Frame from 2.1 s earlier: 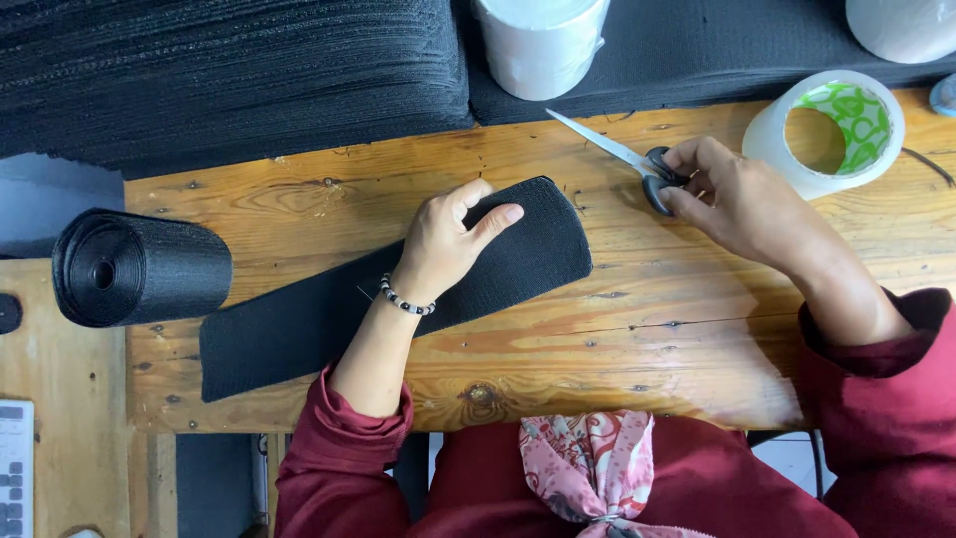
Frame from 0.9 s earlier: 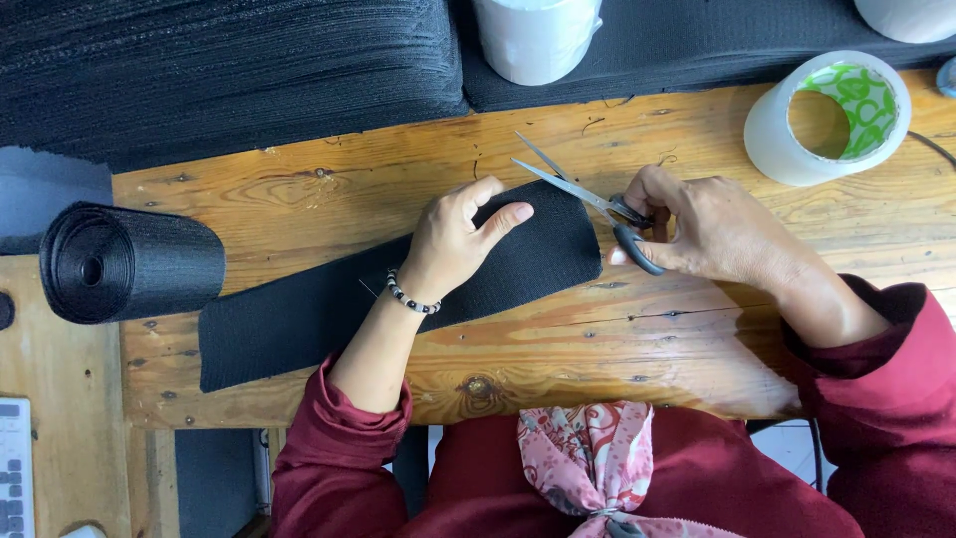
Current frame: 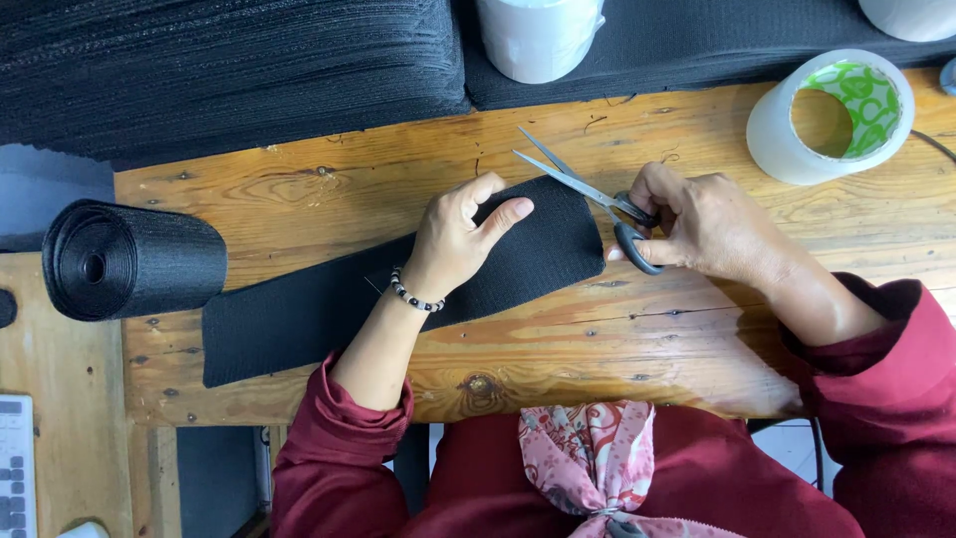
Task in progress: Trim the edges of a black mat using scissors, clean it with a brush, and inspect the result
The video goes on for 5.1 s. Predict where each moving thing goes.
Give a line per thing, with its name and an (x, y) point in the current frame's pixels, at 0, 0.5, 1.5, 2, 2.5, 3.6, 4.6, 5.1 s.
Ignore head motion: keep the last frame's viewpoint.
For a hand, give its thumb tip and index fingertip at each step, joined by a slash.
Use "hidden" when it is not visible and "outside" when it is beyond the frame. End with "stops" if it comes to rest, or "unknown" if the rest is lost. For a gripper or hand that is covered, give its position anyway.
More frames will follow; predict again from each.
black-handled scissors: (606, 200) (609, 200) (612, 199) (613, 199) (639, 180) (611, 204) stops
left hand: (526, 204)/(492, 218) (526, 204)/(500, 214) (531, 208)/(511, 210) (536, 212)/(515, 212) (537, 212)/(516, 214) (531, 209)/(531, 191) stops
right hand: (613, 257)/(654, 213) (618, 253)/(657, 213) (641, 244)/(659, 203) (649, 240)/(666, 198) (653, 229)/(683, 188) (628, 261)/(656, 208) (622, 251)/(643, 195) (619, 250)/(647, 195)

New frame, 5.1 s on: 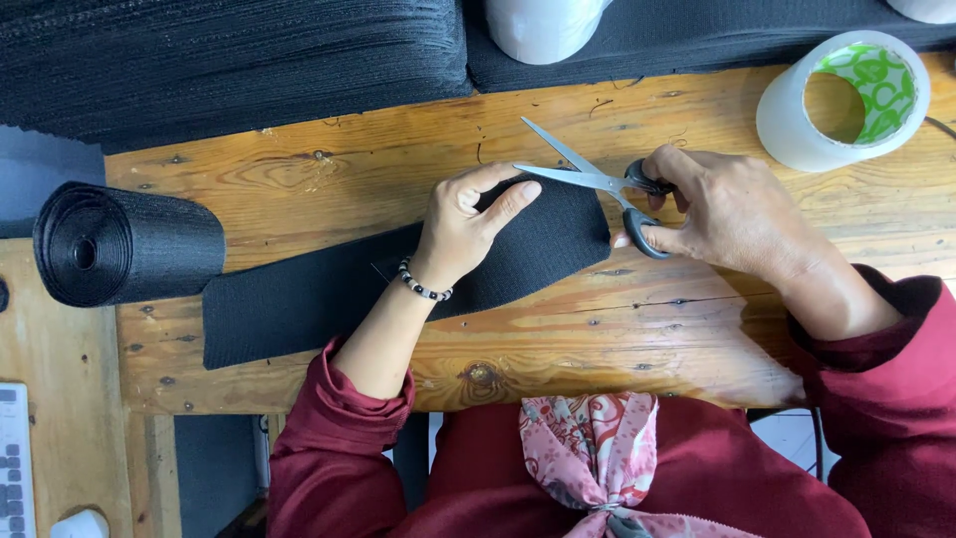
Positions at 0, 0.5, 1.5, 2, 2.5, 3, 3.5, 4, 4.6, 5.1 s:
right hand: (623, 238)/(652, 182) (625, 234)/(658, 188) (642, 226)/(656, 180) (644, 227)/(658, 181) (643, 224)/(663, 181) (641, 222)/(667, 182) (646, 222)/(665, 178) (642, 222)/(665, 176) (643, 219)/(670, 179) (649, 213)/(668, 177)

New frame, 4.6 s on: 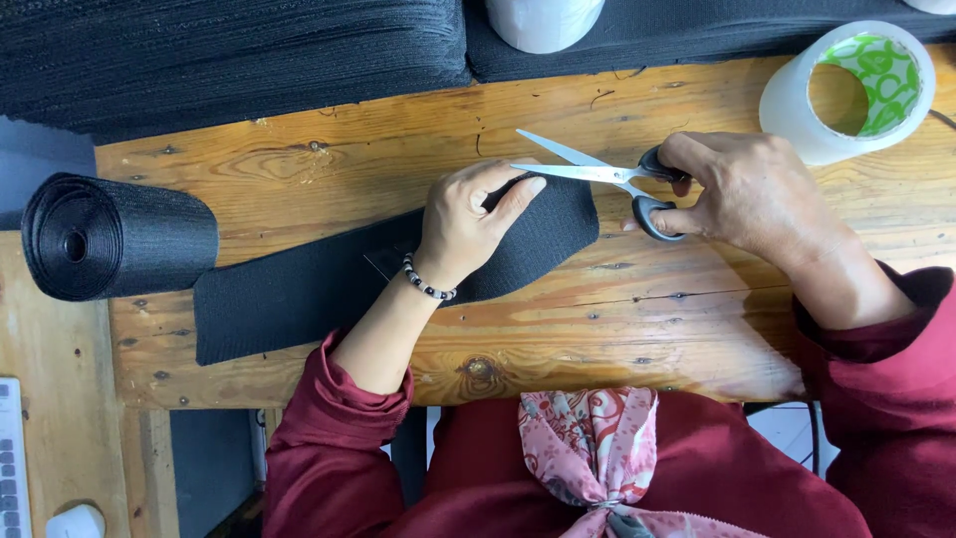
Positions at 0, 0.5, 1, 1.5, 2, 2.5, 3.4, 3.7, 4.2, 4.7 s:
long black mat strip: (400, 265) (401, 265) (403, 266) (407, 270) (407, 268) (406, 264) (382, 268) (378, 268) stops
black-handled scissors: (621, 175) (621, 175) (637, 160) (650, 146) (661, 129) (640, 151) (618, 126) (596, 158) (570, 185) (570, 189)
left hand: (539, 185)/(538, 173) (537, 184)/(537, 173) (535, 183)/(539, 169) (521, 172)/(526, 158) (515, 159)/(511, 143) (520, 162)/(523, 147) (481, 148)/(468, 140) (452, 129)/(446, 120) (447, 128)/(441, 114) (448, 130)/(440, 115)
right hand: (644, 214)/(672, 173) (650, 207)/(669, 172) (646, 202)/(682, 171) (661, 182)/(670, 169) (614, 200)/(623, 161) (592, 204)/(602, 188) (571, 177)/(584, 163) (576, 219)/(597, 199) (562, 240)/(597, 215) (562, 239)/(599, 222)

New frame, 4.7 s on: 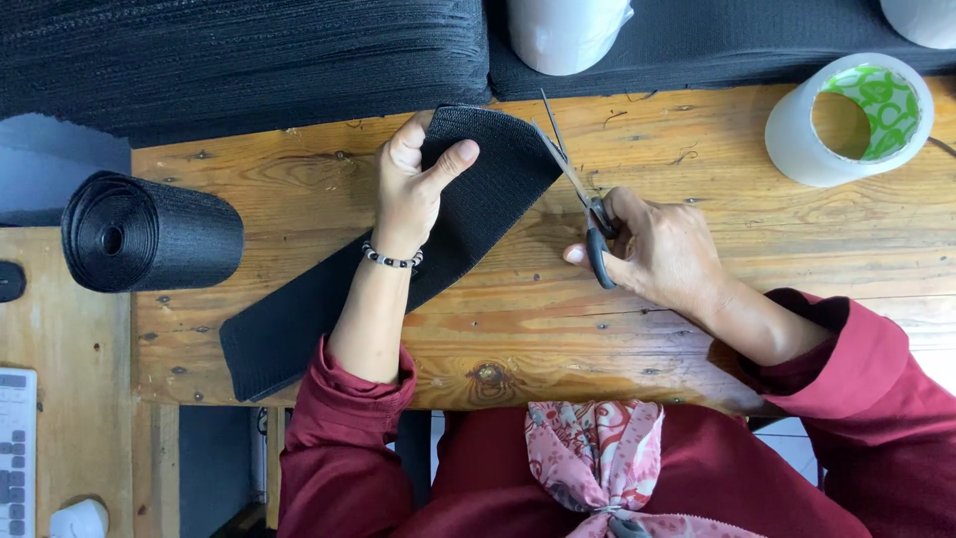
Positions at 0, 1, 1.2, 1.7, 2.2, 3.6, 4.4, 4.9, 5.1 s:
right hand: (577, 248)/(613, 233) (576, 245)/(613, 236) (577, 246)/(614, 237) (575, 245)/(618, 236) (576, 242)/(621, 232) (578, 239)/(621, 228) (578, 237)/(631, 219) stops

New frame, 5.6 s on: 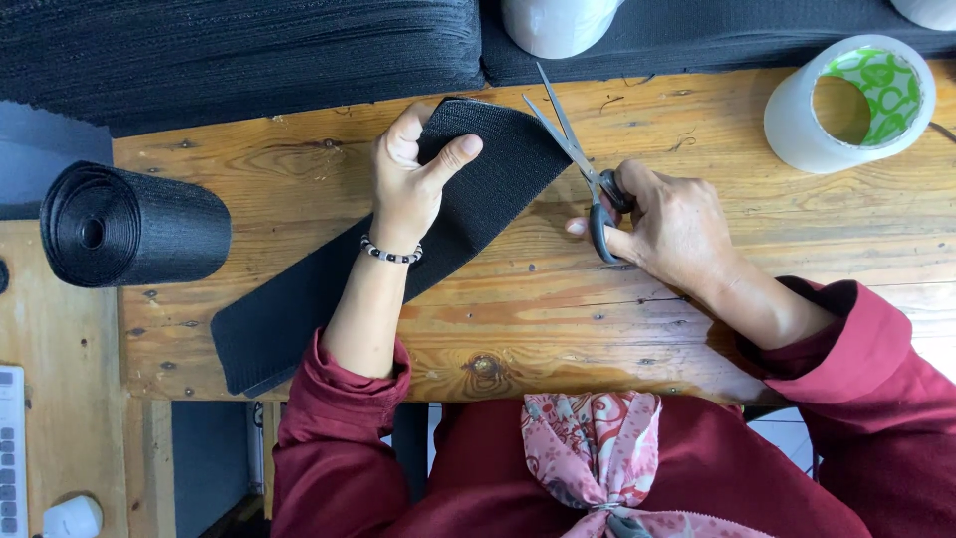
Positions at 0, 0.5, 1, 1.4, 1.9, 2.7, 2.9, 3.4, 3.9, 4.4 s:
long black mat strip: (394, 257) (394, 256) (396, 257) (406, 259) (426, 265) (475, 258) (489, 244) (519, 229) (524, 228) (525, 224)
black-handled scissors: (592, 178) (593, 177) (642, 130) (697, 121) (712, 119) stops
left hand: (475, 136)/(465, 126) (477, 135)/(467, 121) (484, 141)/(472, 131) (515, 165)/(498, 150) (566, 203)/(552, 180) (571, 192)/(553, 170) (536, 203)/(528, 170) (494, 209)/(493, 184) (494, 209)/(502, 181) (597, 217)/(591, 163)
right hand: (575, 226)/(631, 207) (576, 225)/(628, 207) (634, 176)/(675, 154) (714, 165)/(772, 112) (592, 225)/(595, 178) (657, 198)/(683, 228) (675, 180)/(690, 206) (723, 191)/(710, 199) (726, 202)/(722, 189) (721, 209)/(754, 205)

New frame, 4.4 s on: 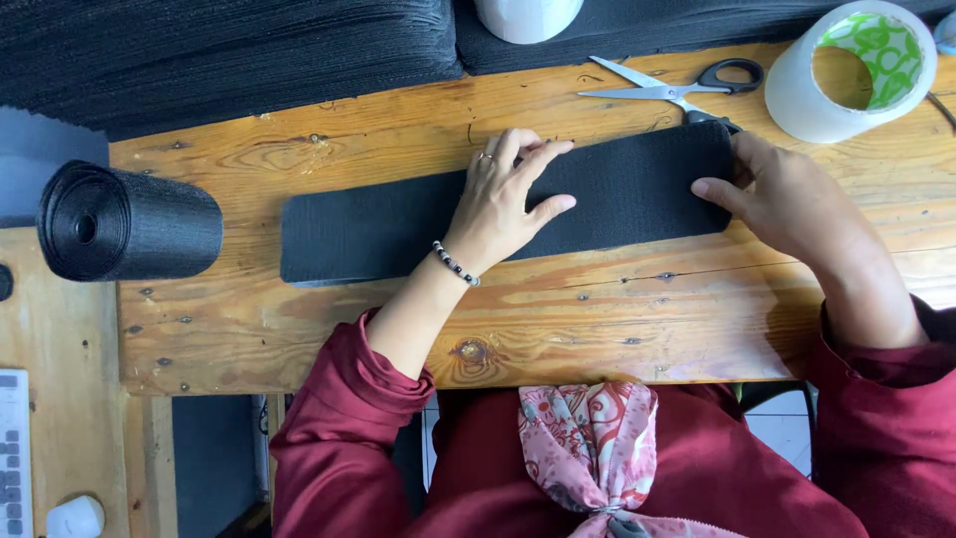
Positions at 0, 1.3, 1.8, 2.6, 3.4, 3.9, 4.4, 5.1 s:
long black mat strip: (508, 211) (505, 206) (439, 187) (434, 197) (456, 186) (455, 191) (453, 192) (448, 194)
light blue brush: (947, 30) (947, 30) (947, 30) (947, 30) (947, 30) hidden hidden (675, 104)
left hand: (575, 199)/(567, 146) (554, 170)/(548, 155) (459, 115)/(463, 90) (417, 117)/(430, 110) (482, 135)/(489, 120) (450, 127)/(465, 106) (449, 124)/(460, 115) (471, 135)/(487, 122)
right hand: (700, 188)/(733, 183) (652, 161)/(644, 143) (675, 86)/(684, 77) (465, 208)/(454, 166) unknown

